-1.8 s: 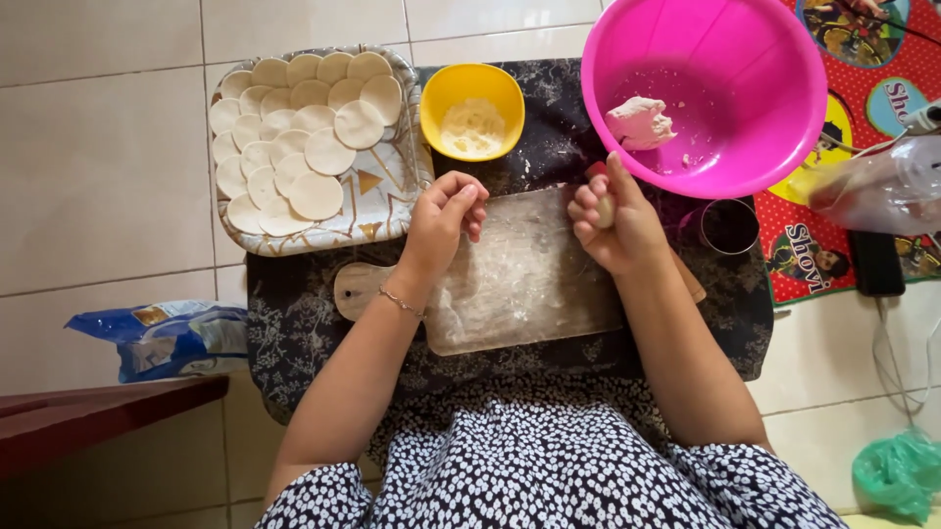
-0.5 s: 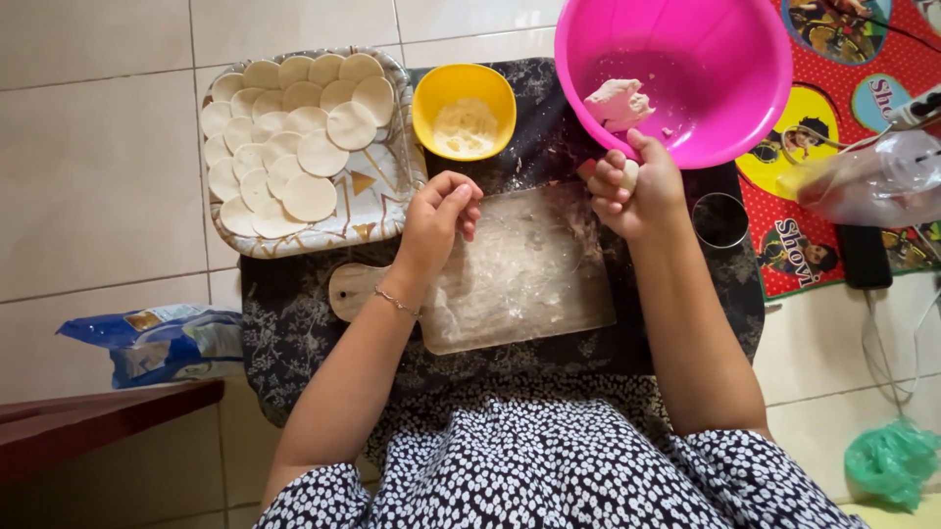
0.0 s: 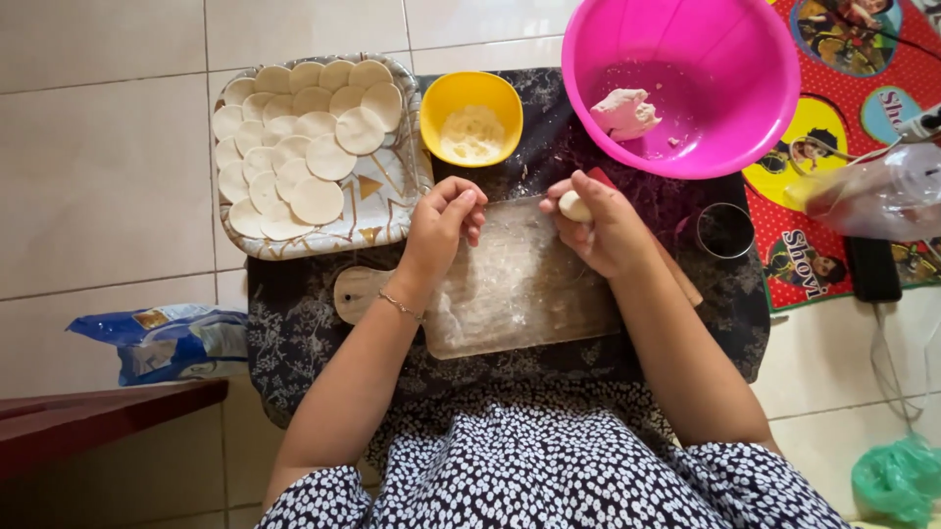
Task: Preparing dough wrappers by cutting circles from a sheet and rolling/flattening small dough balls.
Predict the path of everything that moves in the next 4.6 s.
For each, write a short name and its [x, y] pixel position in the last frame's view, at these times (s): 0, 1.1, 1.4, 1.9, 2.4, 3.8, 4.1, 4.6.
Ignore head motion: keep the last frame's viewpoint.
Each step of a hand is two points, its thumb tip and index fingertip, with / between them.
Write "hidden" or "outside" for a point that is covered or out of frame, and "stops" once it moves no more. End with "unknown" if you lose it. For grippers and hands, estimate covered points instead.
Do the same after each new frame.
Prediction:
small dough ball: [575, 206] [488, 235] [471, 240] [443, 248] [448, 235] hidden hidden hidden
left hand: [471, 189]/[484, 198] [483, 195]/[501, 214] [431, 185]/[457, 234] [440, 201]/[448, 191] [440, 202]/[460, 198] [433, 257]/[411, 257] stops
right hand: [578, 174]/[550, 187] [545, 209]/[537, 184] [581, 200]/[566, 193] [585, 209]/[570, 204] [575, 209]/[560, 207] [576, 235]/[601, 237] [588, 242]/[610, 246] [597, 243]/[611, 248]

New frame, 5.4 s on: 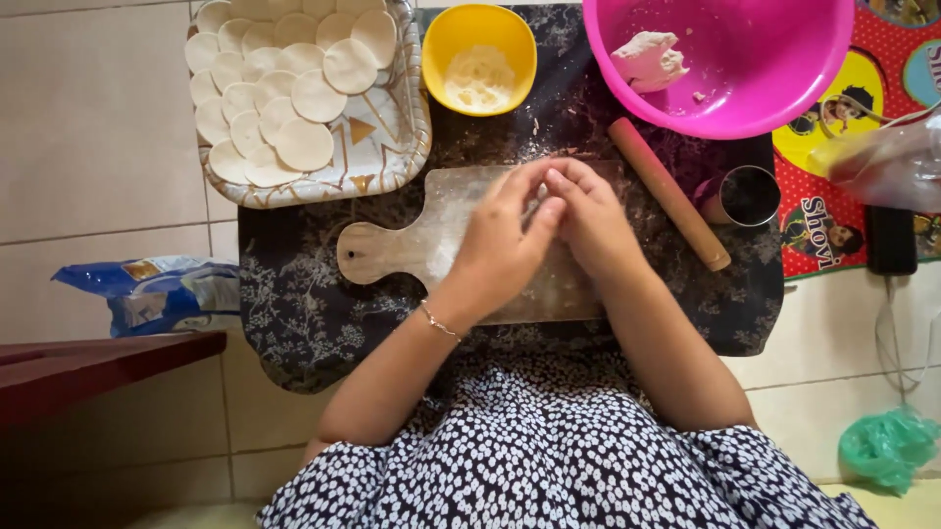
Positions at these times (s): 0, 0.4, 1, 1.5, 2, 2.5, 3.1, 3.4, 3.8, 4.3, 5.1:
small dough ball: hidden [566, 196] [577, 187] [591, 206] [574, 204] [576, 204] [573, 204] [571, 204] [564, 199] [556, 185] [565, 201]
round metal cutter: [745, 197] [745, 197] [745, 197] [745, 197] [745, 197] [745, 197] [745, 197] [745, 197] [745, 197] [745, 197] [740, 179]
left hand: [551, 198]/[552, 163] [389, 194]/[390, 186] [452, 165]/[442, 149] [532, 167]/[494, 154] [509, 144]/[497, 124] [523, 126]/[511, 117] [651, 117]/[638, 138] [607, 133]/[603, 100] [503, 151]/[498, 132] [477, 123]/[465, 119] [741, 217]/[737, 236]
right hand: [551, 173]/[537, 169] [561, 173]/[555, 167] [573, 163]/[563, 174] [585, 166]/[572, 185] [566, 183]/[560, 178] [558, 185]/[555, 196] [549, 216]/[549, 215] [551, 199]/[549, 202] [545, 194]/[541, 189] [545, 180]/[542, 176] [618, 151]/[597, 213]

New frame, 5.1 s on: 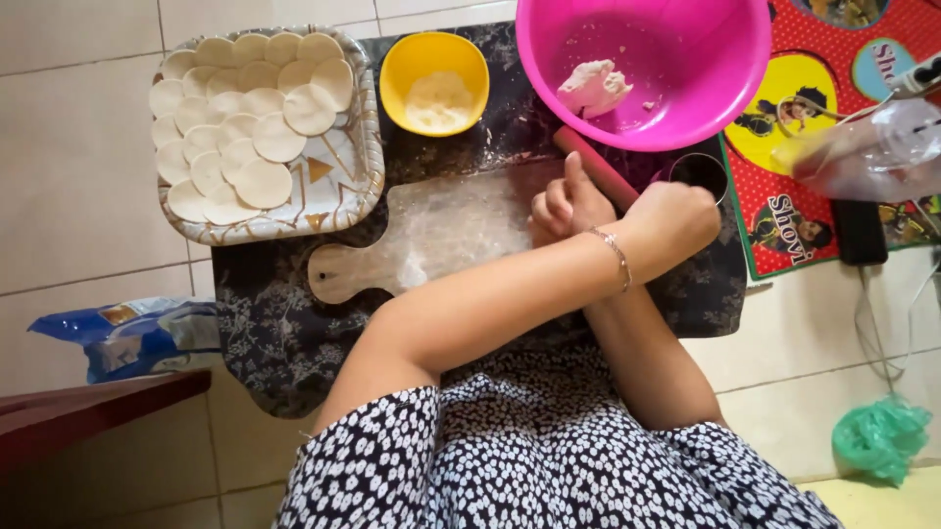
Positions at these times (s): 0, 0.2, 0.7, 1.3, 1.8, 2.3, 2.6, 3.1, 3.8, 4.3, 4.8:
small dough ball: [527, 205] [530, 209] [611, 225] [566, 219] [563, 206] [557, 201] [577, 198] hidden hidden [578, 192] hidden
round metal cutter: [697, 175] [712, 185] [513, 129] [510, 115] stops
left hand: [702, 211]/[700, 230] [703, 213]/[704, 236] [492, 168]/[504, 175] [496, 161]/[494, 134] [418, 219]/[424, 217] stops
right hand: [575, 155]/[561, 216] [538, 185]/[518, 180] [637, 185]/[609, 233] [575, 203]/[552, 192] [581, 160]/[549, 198] [582, 167]/[549, 187] [594, 155]/[561, 182] [599, 154]/[575, 192] [617, 157]/[592, 217] [590, 168]/[545, 170] [612, 156]/[588, 219]

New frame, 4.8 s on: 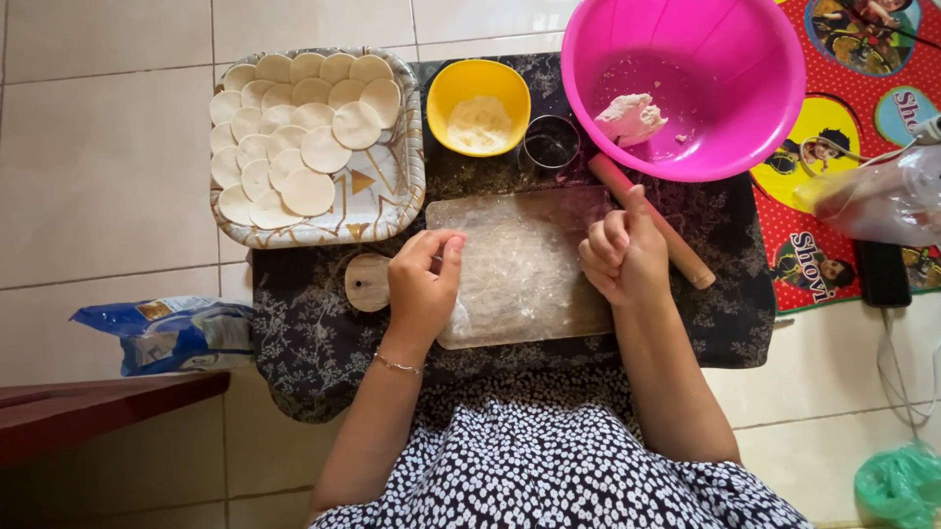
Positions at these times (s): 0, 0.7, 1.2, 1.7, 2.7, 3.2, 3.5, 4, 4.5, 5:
small dough ball: hidden hidden [615, 228] [598, 230] [604, 233] [598, 228] [595, 225] [605, 229] stops
left hand: [457, 239]/[464, 238] [457, 240]/[462, 239] [456, 240]/[462, 240] [457, 241]/[462, 240] [457, 241]/[462, 241] [457, 242]/[462, 241] [457, 242]/[461, 241] [440, 245]/[450, 224] [419, 246]/[430, 221] [433, 244]/[444, 294]
right hand: [647, 187]/[620, 246] [643, 192]/[625, 249] [643, 191]/[601, 202] [628, 207]/[596, 214] [625, 206]/[586, 203] [655, 191]/[634, 245] [622, 209]/[584, 204] [652, 190]/[634, 250] [632, 208]/[597, 211] [657, 193]/[632, 244]

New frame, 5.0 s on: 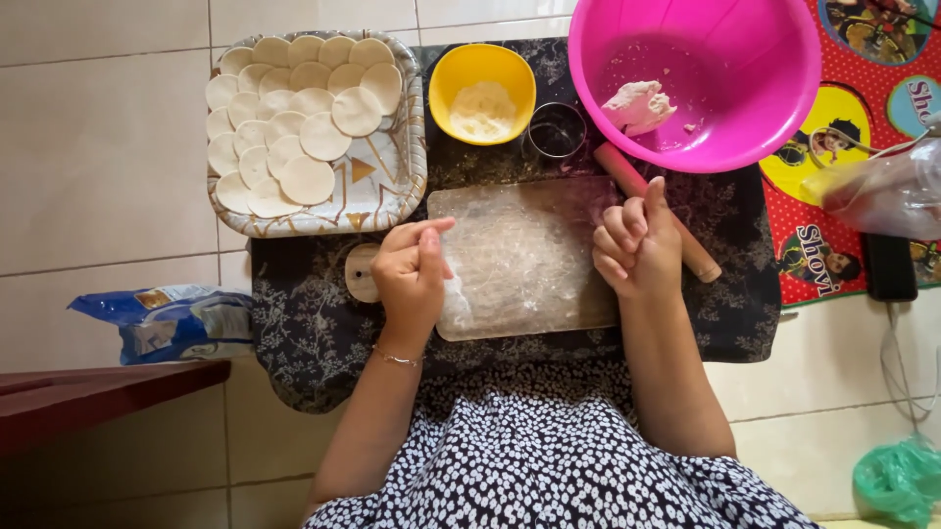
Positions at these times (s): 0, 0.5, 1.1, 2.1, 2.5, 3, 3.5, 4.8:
small dough ball: [618, 221] [613, 220] [587, 215] [480, 238] [456, 227] [427, 213] hidden [434, 201]
left hand: [436, 231]/[448, 282] [409, 238]/[429, 226] [404, 241]/[424, 251] [467, 193]/[495, 211] [377, 170]/[417, 219] [422, 176]/[432, 166] [376, 178]/[425, 216] [418, 177]/[426, 167]
right hand: [667, 180]/[640, 233] [643, 186]/[601, 189] [617, 193]/[585, 188] [582, 199]/[571, 165] [628, 213]/[599, 196] [606, 200]/[585, 243] [608, 206]/[598, 212] [610, 210]/[594, 212]

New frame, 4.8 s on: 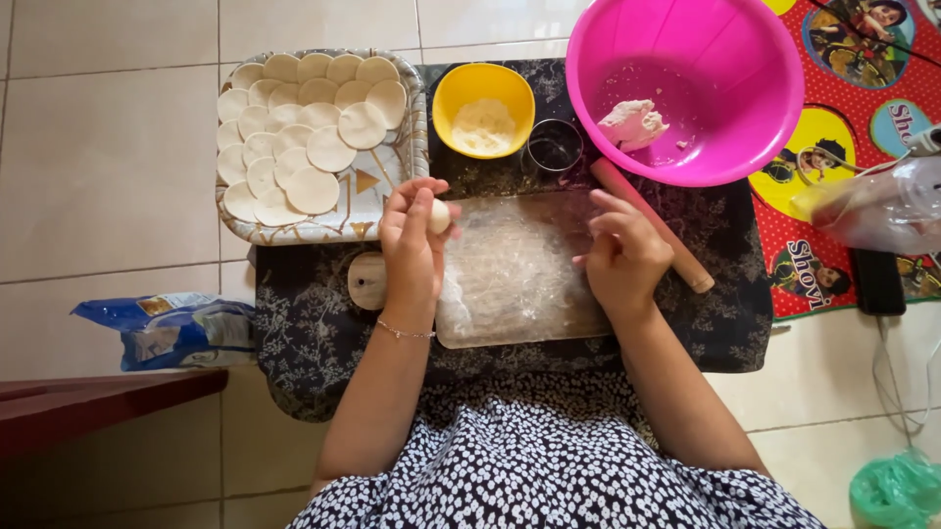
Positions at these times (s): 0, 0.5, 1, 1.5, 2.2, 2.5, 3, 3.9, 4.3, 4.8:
small dough ball: [437, 216] [432, 224] [427, 232] [418, 240] [406, 239] [400, 238] [398, 241] [397, 236] stops
left hand: [422, 193]/[429, 184] [383, 189]/[425, 224] [422, 191]/[436, 184] [383, 193]/[421, 196] [369, 190]/[396, 227] [373, 188]/[399, 221] [375, 191]/[395, 219] [377, 190]/[393, 216] [378, 189]/[394, 214] [368, 190]/[387, 216]
right hand: [605, 226]/[591, 228] [598, 224]/[587, 209] [601, 224]/[587, 205] [600, 222]/[587, 204] [483, 141]/[468, 137] [491, 135]/[489, 138] [498, 112]/[504, 115] [569, 239]/[562, 248] [553, 246]/[536, 258] [527, 283]/[509, 298]

